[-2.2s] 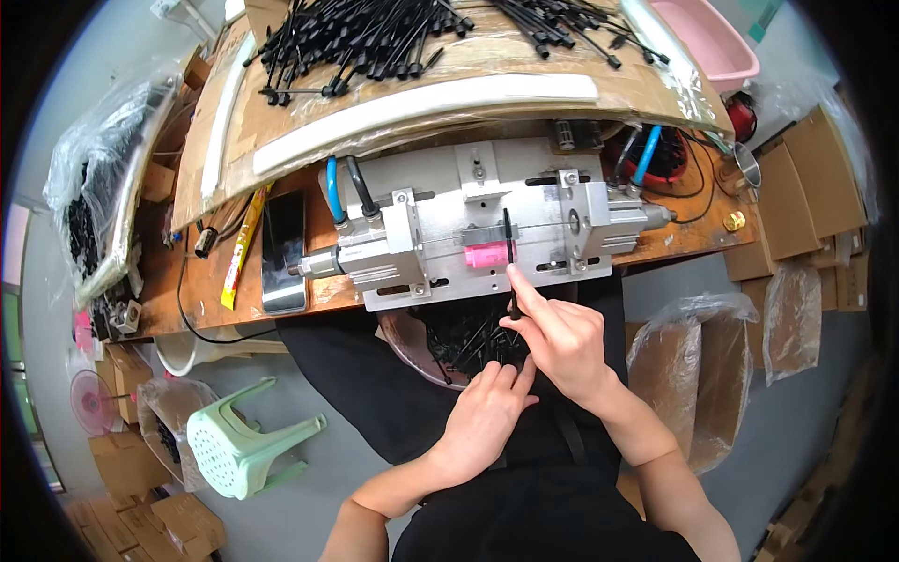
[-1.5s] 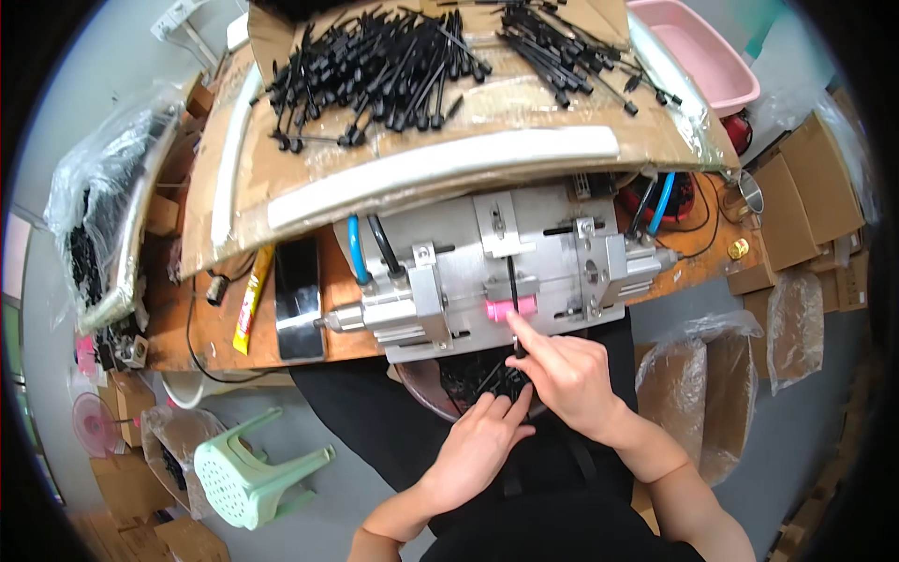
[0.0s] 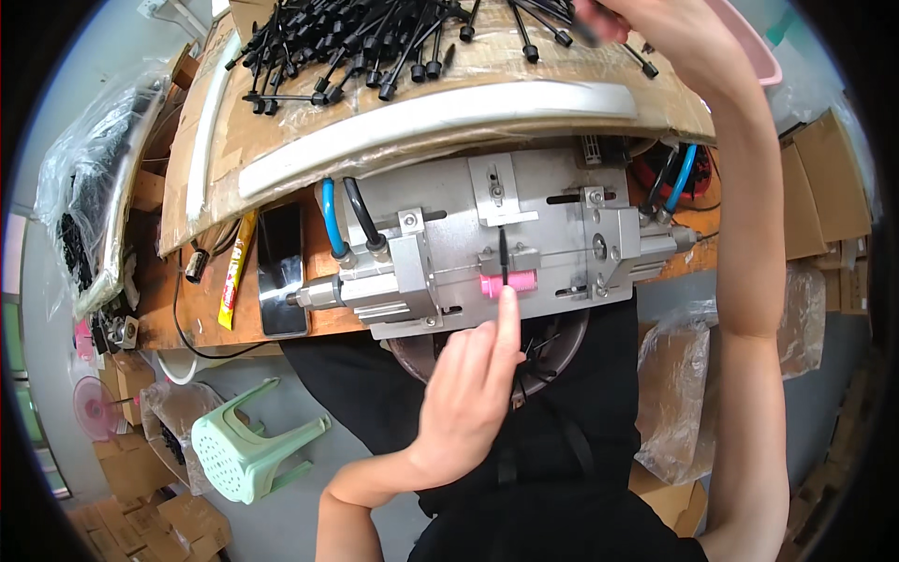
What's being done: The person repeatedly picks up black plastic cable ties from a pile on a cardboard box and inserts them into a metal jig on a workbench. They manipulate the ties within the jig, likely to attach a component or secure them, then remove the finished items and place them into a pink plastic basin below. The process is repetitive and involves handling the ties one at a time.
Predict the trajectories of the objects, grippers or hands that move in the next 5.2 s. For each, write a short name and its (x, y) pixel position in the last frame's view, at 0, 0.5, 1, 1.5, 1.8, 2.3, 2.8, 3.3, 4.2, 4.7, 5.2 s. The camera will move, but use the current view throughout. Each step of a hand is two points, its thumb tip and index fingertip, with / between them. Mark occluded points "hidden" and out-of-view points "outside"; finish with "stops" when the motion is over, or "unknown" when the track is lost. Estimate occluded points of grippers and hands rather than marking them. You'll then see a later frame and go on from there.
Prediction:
black cable tie: (504, 270) (521, 264) hidden hidden hidden hidden hidden hidden hidden hidden hidden
black cable tie: (579, 27) (708, 167) (518, 270) hidden hidden hidden hidden hidden hidden hidden hidden
black cable tie: hidden hidden hidden hidden hidden hidden (493, 33) (541, 194) (541, 355) (516, 263) hidden
small black plastic tip: (448, 58) (448, 58) (448, 58) hidden hidden hidden (666, 55) (621, 117) (579, 285) hidden hidden
left hand: (505, 350)/(509, 286) (512, 339)/(523, 271) (484, 363)/(461, 290) (380, 151)/(387, 90) outside outside (488, 46)/(497, 25) (511, 279)/(534, 208) (533, 427)/(537, 355) (529, 337)/(522, 270) (522, 334)/(540, 244)
right hand: outside (716, 182)/(696, 120) (507, 336)/(520, 281) (488, 51)/(495, 44) (476, 60)/(470, 49) (486, 46)/(481, 38) (649, 62)/(641, 51) (593, 119)/(573, 118) (556, 320)/(564, 314) (643, 234)/(625, 233) (703, 132)/(695, 115)

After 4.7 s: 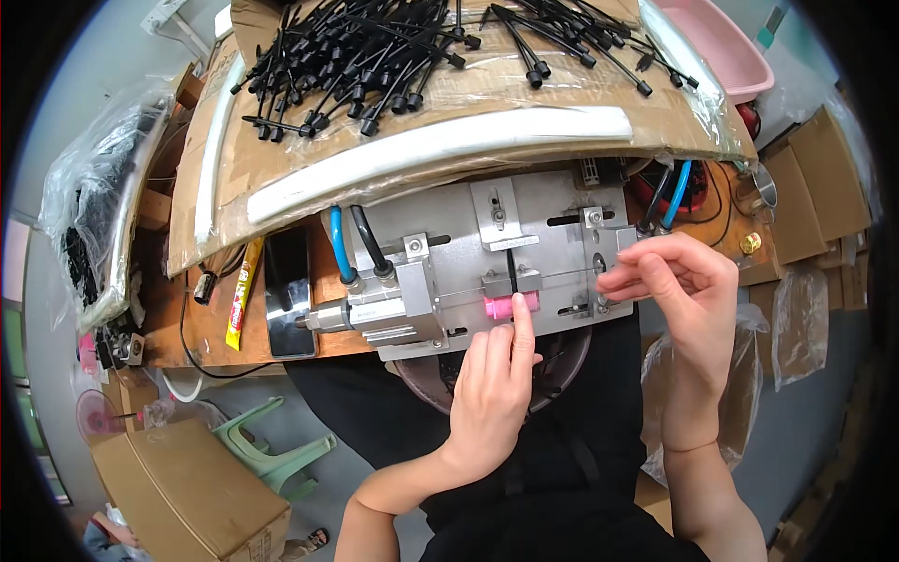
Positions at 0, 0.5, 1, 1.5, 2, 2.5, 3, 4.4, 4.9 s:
bunch of black cable ties: (569, 28) (569, 28) (530, 22) (428, 34) (436, 34) stops
black cable tie: (666, 66) (666, 66) (662, 69) (620, 53) (576, 47) hidden hidden hidden hidden
left hand: (530, 357)/(520, 293) (523, 354)/(536, 269) (621, 61)/(617, 33) (470, 46)/(513, 26) (483, 218)/(532, 206) unknown
right hand: (635, 253)/(618, 253) (690, 147)/(682, 131) (679, 86)/(680, 76) (646, 73)/(647, 63) (597, 65)/(600, 48) (519, 301)/(522, 300) (597, 342)/(592, 340) (589, 386)/(588, 382) (587, 383)/(587, 379)

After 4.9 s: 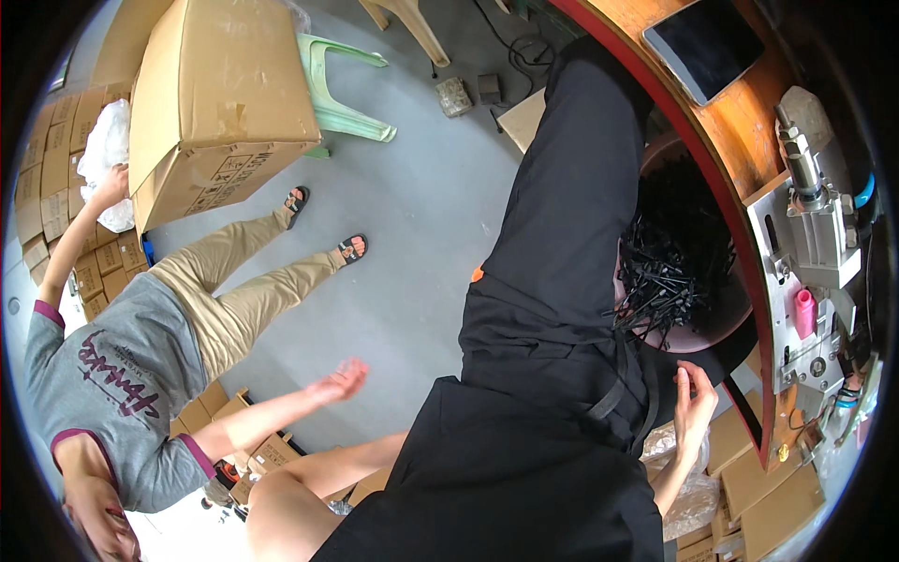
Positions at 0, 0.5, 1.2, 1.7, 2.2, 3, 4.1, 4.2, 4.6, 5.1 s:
small black plastic tip: hidden hidden hidden hidden hidden hidden (861, 372) (857, 378) (831, 386) (809, 386)
black cable tie: hidden hidden hidden hidden hidden hidden (828, 361) (818, 368) (779, 385) (776, 372)
left hand: (463, 418)/(470, 417) (455, 401)/(461, 402) (440, 290)/(439, 294) outside (711, 541)/(726, 560) unknown
right hand: (684, 370)/(683, 366) (679, 377)/(678, 372) (664, 377)/(667, 370) unknown

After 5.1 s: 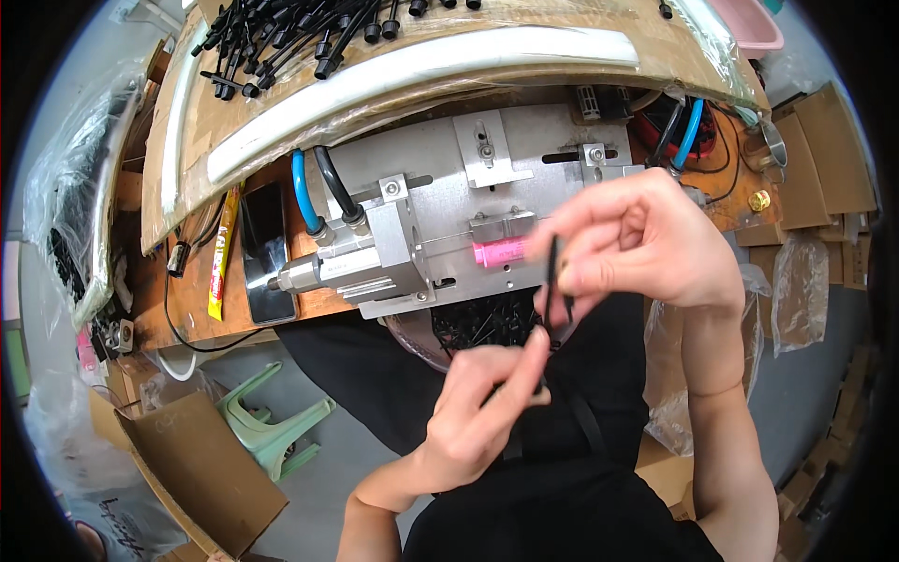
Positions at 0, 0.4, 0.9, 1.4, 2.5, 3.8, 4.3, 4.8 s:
small black plastic tip: (565, 288) (642, 216) (650, 87) (640, 10) (538, 217) hidden hidden hidden
black cable tie: (546, 316) (507, 234) (529, 256) hidden hidden hidden hidden hidden
black cable tie: hidden hidden hidden (507, 28) (539, 281) hidden hidden hidden
black cable tie: hidden hidden hidden hidden hidden outside (508, 234) (515, 257)
black cable tie: hidden hidden hidden hidden hidden outside outside (539, 245)
left hand: (526, 388)/(541, 331) (499, 314)/(508, 243) (484, 67)/(512, 4) (462, 37)/(471, 10) (516, 359)/(537, 293) (462, 70)/(475, 35) (499, 317)/(512, 250) (494, 339)/(487, 261)
right hand: (564, 258)/(549, 246) (652, 193)/(642, 176) (724, 76)/(725, 63) (621, 16)/(619, 4) (544, 218)/(526, 215) outside (711, 47)/(677, 10) (540, 308)/(544, 251)

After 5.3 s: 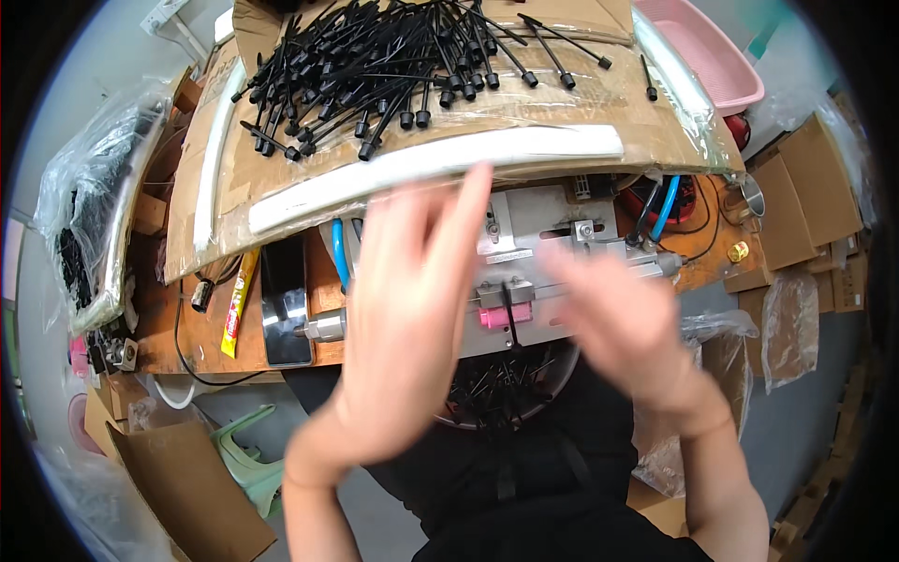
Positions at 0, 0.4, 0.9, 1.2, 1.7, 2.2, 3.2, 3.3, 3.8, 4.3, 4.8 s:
black cable tie: (511, 56) (525, 97) (517, 300) (510, 304) hidden hidden hidden hidden hidden hidden hidden
black cable tie: (567, 39) (586, 34) (671, 161) (577, 300) (515, 304) hidden hidden hidden hidden hidden hidden
black cable tie: hidden hidden hidden hidden (504, 59) (512, 141) (515, 297) (515, 296) hidden hidden hidden
black cable tie: hidden hidden hidden hidden hidden (499, 12) (716, 184) (689, 202) (506, 306) (486, 300) hidden
black cable tie: hidden hidden hidden hidden hidden hidden hidden hidden hidden (454, 75) (294, 145)
left hand: (471, 249)/(494, 163) (501, 129)/(514, 99) (503, 371)/(517, 309) (501, 383)/(510, 315) (473, 392)/(479, 319) (492, 119)/(498, 101) (505, 367)/(516, 304) (508, 368)/(519, 304) (520, 100)/(517, 75) (411, 114)/(430, 94) (311, 202)/(293, 106)
right hand: (561, 288)/(554, 227) (601, 45)/(605, 33) (667, 203)/(663, 168) (564, 351)/(573, 309) (518, 373)/(516, 312) (484, 25)/(510, 18) (780, 235)/(694, 130) (708, 295)/(684, 194) (491, 377)/(510, 314) (469, 366)/(497, 305) (487, 326)/(509, 275)

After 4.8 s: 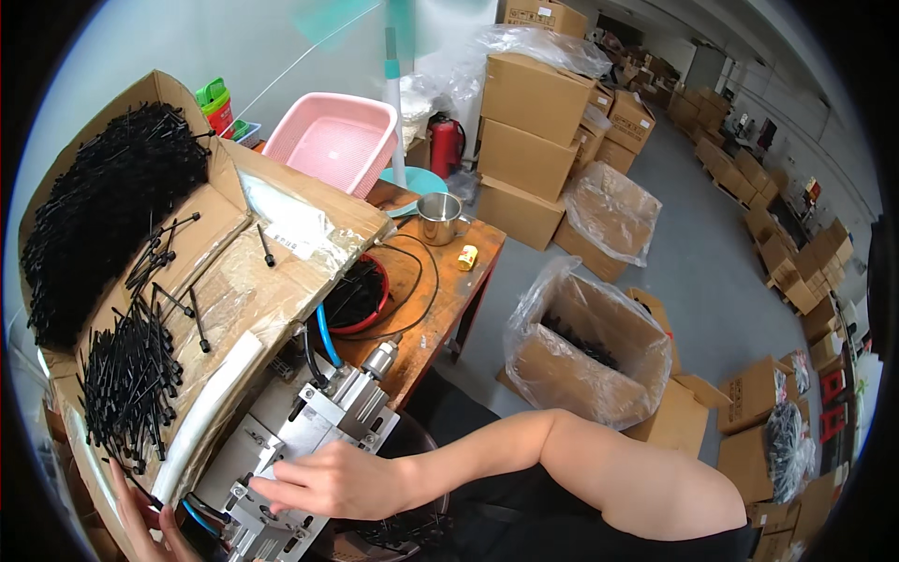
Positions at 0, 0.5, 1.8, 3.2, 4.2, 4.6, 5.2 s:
black cable tie: (132, 481) (170, 515) hidden hidden hidden hidden hidden
black cable tie: (198, 320) (198, 320) (312, 471) hidden hidden hidden hidden
black cable tie: hidden hidden hidden hidden hidden (97, 384) (313, 469)
black cable tie: hidden hidden hidden hidden hidden (204, 280) (272, 355)
left hand: (160, 503)/(117, 463) (226, 553)/(159, 508) (363, 536)/(307, 507) (180, 378)/(173, 362) (88, 344)/(103, 334) (119, 421)/(108, 396) (355, 511)/(313, 476)
right hand: (284, 508)/(258, 478) (230, 319)/(213, 311) (363, 503)/(315, 480) (180, 312)/(176, 304) (174, 275)/(174, 272) (217, 281)/(212, 276) (304, 396)/(295, 374)

